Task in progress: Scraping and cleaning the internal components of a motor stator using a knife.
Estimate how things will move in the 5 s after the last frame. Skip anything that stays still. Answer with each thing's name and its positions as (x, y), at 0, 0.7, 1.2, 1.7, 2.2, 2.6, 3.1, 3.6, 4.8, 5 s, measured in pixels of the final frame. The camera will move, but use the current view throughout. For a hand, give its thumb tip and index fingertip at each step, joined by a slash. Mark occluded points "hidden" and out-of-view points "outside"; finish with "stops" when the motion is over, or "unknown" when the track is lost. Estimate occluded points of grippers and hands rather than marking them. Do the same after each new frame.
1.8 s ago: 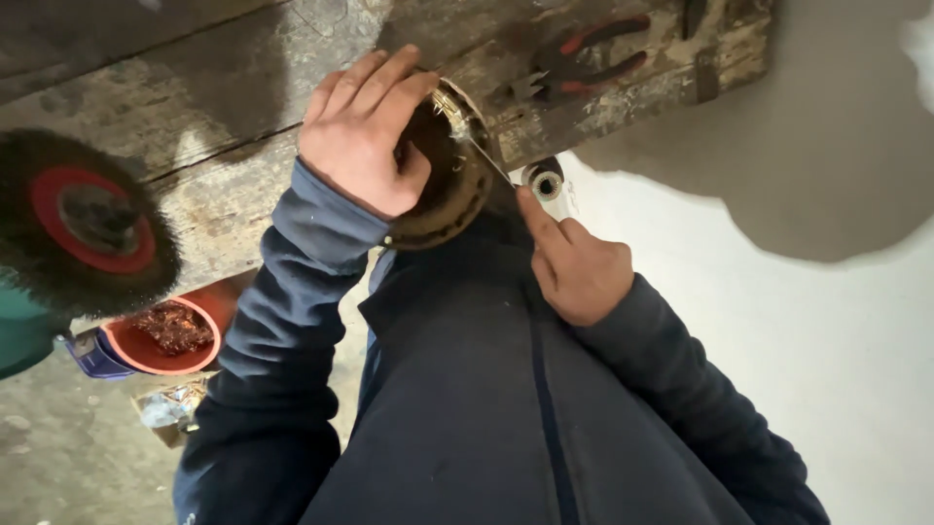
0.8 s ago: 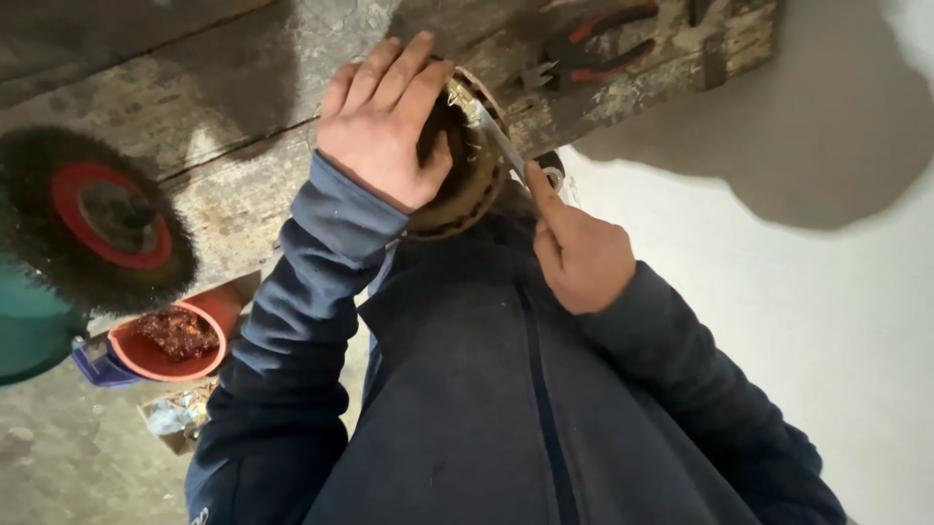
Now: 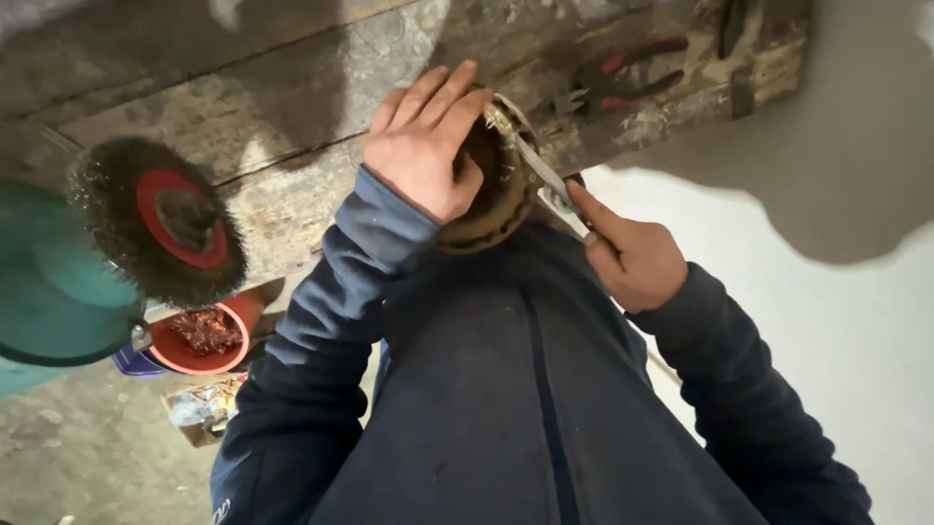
round motor stator: (464, 169) (440, 151) (446, 156) (457, 159) (478, 139) (483, 134) (498, 113) (492, 92) (487, 101) (490, 101)
knife with dark handle: (566, 197) (573, 204) (593, 166) (615, 138) (623, 142) (606, 157) (594, 173) (588, 143) (586, 152) (580, 157)
left hand: (459, 156)/(480, 88) (493, 147)/(496, 119) (491, 155)/(487, 132) (500, 146)/(490, 144) (534, 136)/(539, 110) (526, 121)/(529, 104) (534, 108)/(533, 90) (538, 105)/(539, 73) (529, 114)/(533, 86) (531, 108)/(529, 98)
right hand: (595, 240)/(575, 182) (600, 233)/(577, 183) (619, 192)/(596, 149) (653, 158)/(618, 119) (643, 173)/(628, 124) (623, 192)/(617, 138) (619, 219)/(606, 156) (604, 201)/(598, 137) (608, 199)/(595, 143) (608, 199)/(593, 147)

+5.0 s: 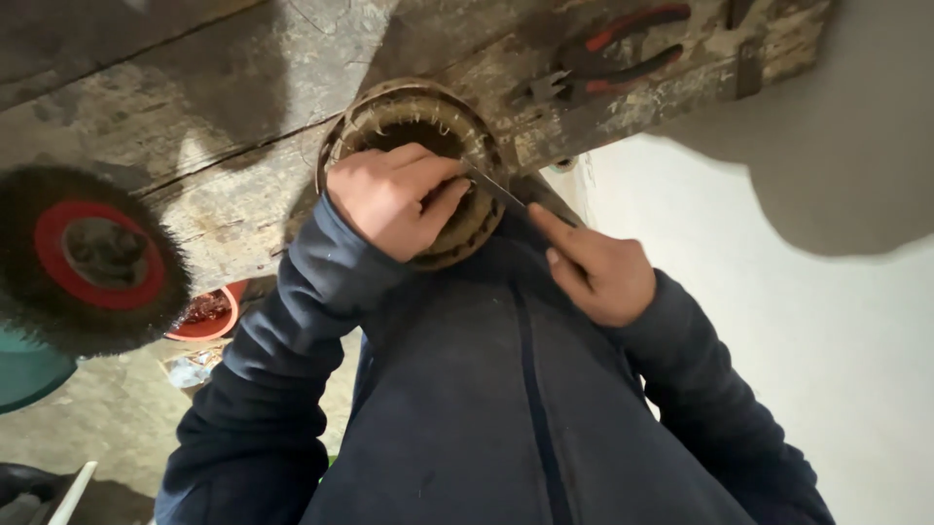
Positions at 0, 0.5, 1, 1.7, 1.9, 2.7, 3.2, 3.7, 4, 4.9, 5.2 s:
round motor stator: (413, 174) (403, 186) (420, 180) (421, 165) (421, 163) (420, 165) (394, 174) (388, 204) (374, 207) (386, 212) (389, 205)
knife with dark handle: (525, 210) (554, 208) (540, 226) (531, 213) (530, 208) (525, 220) (539, 212) (553, 200) (514, 201) (483, 204) (487, 204)
left hand: (460, 180)/(457, 167) (452, 183)/(469, 147) (444, 170)/(452, 155) (463, 164)/(463, 129) (463, 161)/(461, 130) (454, 153)/(455, 128) (405, 166)/(439, 136) (420, 271)/(380, 257) (454, 241)/(411, 252) (469, 270)/(415, 182) (470, 268)/(419, 189)
right hand: (556, 254)/(538, 201) (574, 253)/(566, 203) (562, 273)/(552, 212) (546, 273)/(540, 208) (545, 267)/(539, 205) (542, 265)/(536, 202) (558, 259)/(551, 199) (574, 234)/(555, 181) (540, 233)/(512, 185) (518, 255)/(491, 203) (521, 260)/(496, 209)

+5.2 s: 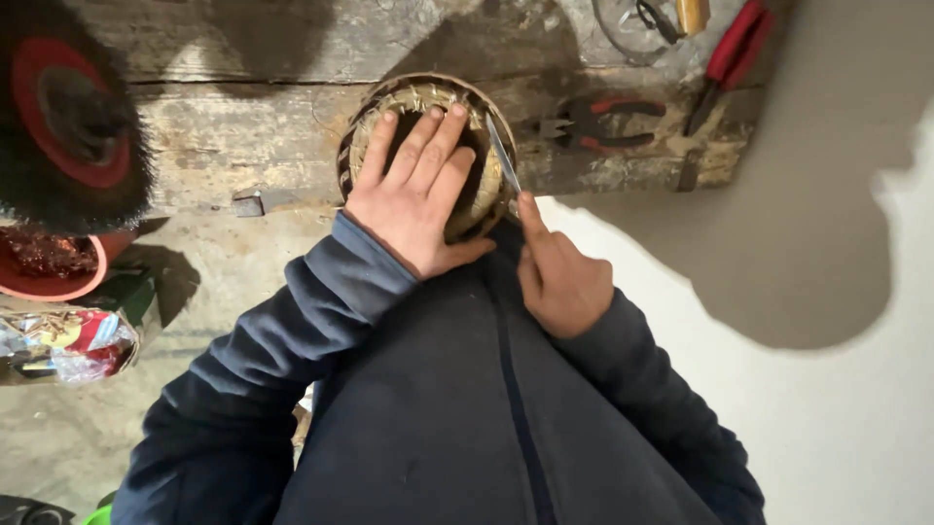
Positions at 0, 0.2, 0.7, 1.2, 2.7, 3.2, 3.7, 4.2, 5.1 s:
round motor stator: (428, 160) (429, 161) (445, 176) (457, 172) (451, 132) (454, 130) (458, 132) (409, 147) (393, 177)
knife with dark handle: (517, 188) (525, 198) (513, 225) (551, 214) (527, 178) (528, 177) (522, 177) (541, 200) (505, 201)
left hand: (484, 246)/(465, 151) (486, 246)/(463, 155) (426, 156)/(433, 113) (487, 141)/(513, 113) (471, 46)/(466, 37) (470, 41)/(465, 33) (466, 41)/(466, 22) (413, 173)/(438, 141) (449, 245)/(410, 213)
right hand: (529, 253)/(528, 192) (535, 255)/(530, 196) (534, 269)/(526, 216) (560, 266)/(570, 211) (523, 238)/(539, 182) (526, 237)/(541, 180) (532, 234)/(538, 180) (555, 240)/(553, 195) (526, 240)/(513, 202)

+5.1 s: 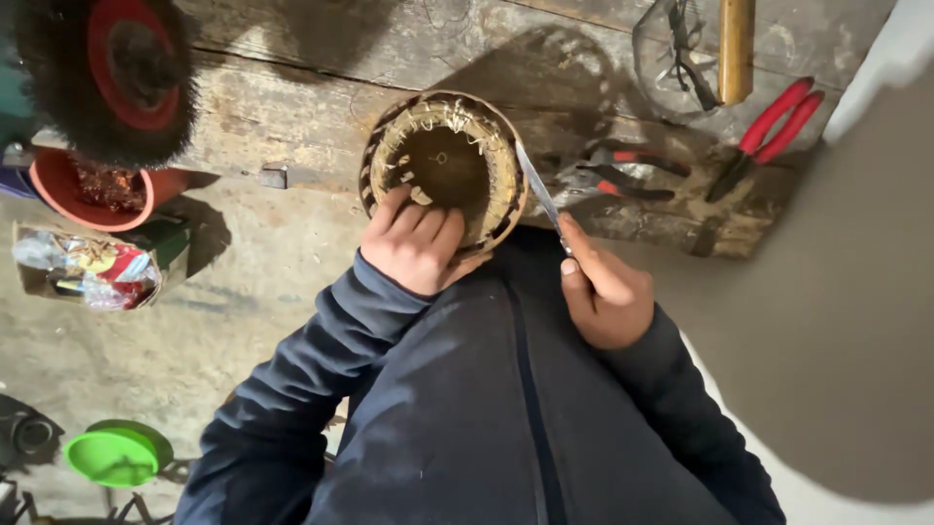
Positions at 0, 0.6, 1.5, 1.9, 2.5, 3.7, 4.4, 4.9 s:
knife with dark handle: (555, 217) (544, 219) (534, 208) (532, 209) (543, 209) (532, 209) stops
left hand: (488, 253)/(455, 213) (486, 254)/(465, 209) (412, 225)/(403, 204) (405, 218)/(405, 211) (421, 239)/(405, 212) (429, 251)/(419, 213) (430, 247)/(409, 210) (452, 190)/(434, 168)
right hand: (569, 261)/(563, 220) (557, 268)/(551, 219) (544, 264)/(542, 209) (545, 264)/(535, 207) (566, 263)/(546, 209) (562, 268)/(537, 211) (559, 264)/(532, 205) (575, 250)/(544, 203)

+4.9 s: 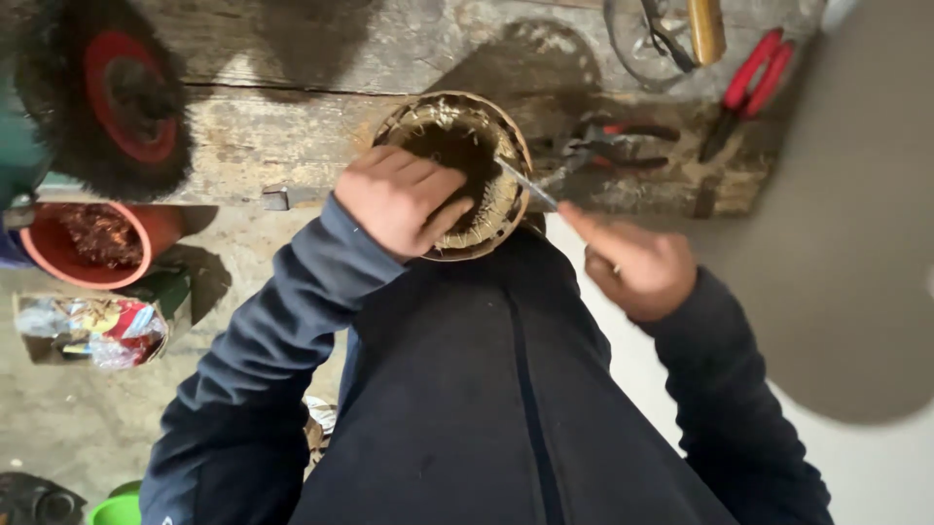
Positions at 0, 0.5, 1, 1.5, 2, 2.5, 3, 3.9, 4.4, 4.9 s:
round motor stator: (450, 175) (461, 164) (466, 142) (460, 139) (462, 140) (460, 154) (465, 156) (485, 148) (476, 136) (476, 125)
knife with dark handle: (556, 206) (570, 218) (552, 190) (553, 189) (556, 196) (556, 215) (597, 217) (615, 183) (571, 190) (564, 184)
left hand: (471, 199)/(451, 179) (496, 170)/(502, 153) (500, 183)/(506, 135) (493, 190)/(504, 132) (496, 181)/(503, 135) (492, 158)/(497, 131) (504, 148)/(517, 141) (535, 147)/(532, 141) (517, 149)/(520, 125) (501, 172)/(525, 109)
right hand: (597, 248)/(564, 204) (586, 264)/(580, 209) (563, 254)/(560, 192) (558, 248)/(558, 188) (570, 245)/(569, 188) (574, 255)/(563, 206) (612, 257)/(608, 210) (629, 222)/(625, 176) (587, 236)/(582, 185) (572, 235)/(573, 180)

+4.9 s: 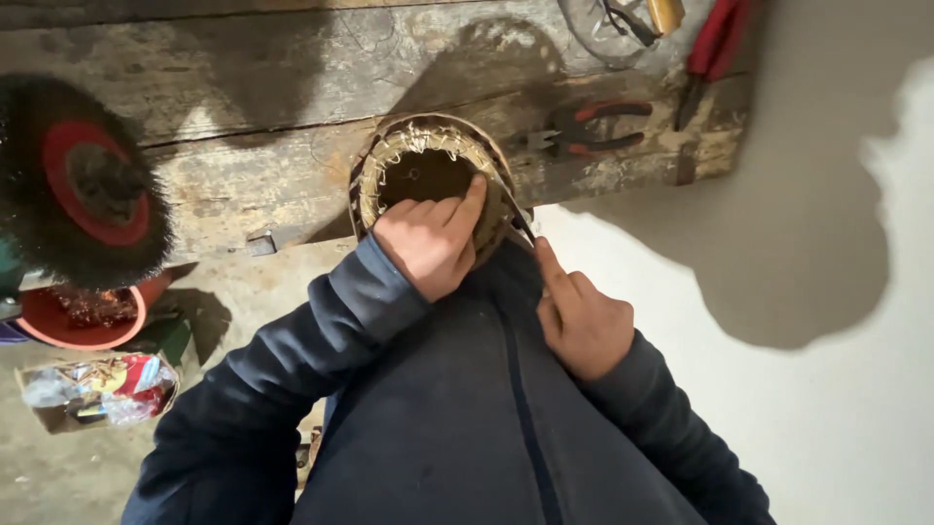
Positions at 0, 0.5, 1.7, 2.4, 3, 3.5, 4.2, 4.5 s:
round motor stator: (433, 195) (430, 196) (436, 179) (464, 186) (461, 192) (425, 216) (365, 219) (373, 213)
knife with dark handle: (534, 242) (533, 240) (538, 233) (589, 226) (605, 210) (547, 256) (462, 271) (458, 270)
left hand: (466, 238)/(482, 175) (488, 260)/(481, 179) (469, 201)/(476, 173) (509, 178)/(506, 171) (504, 190)/(503, 183) (430, 213)/(431, 196) (417, 287)/(411, 210) (430, 291)/(421, 204)
right hand: (549, 292)/(542, 240) (552, 284)/(542, 235) (556, 279)/(541, 226) (611, 264)/(603, 220) (626, 240)/(615, 199) (569, 283)/(557, 239) (476, 327)/(466, 275) (474, 331)/(462, 282)

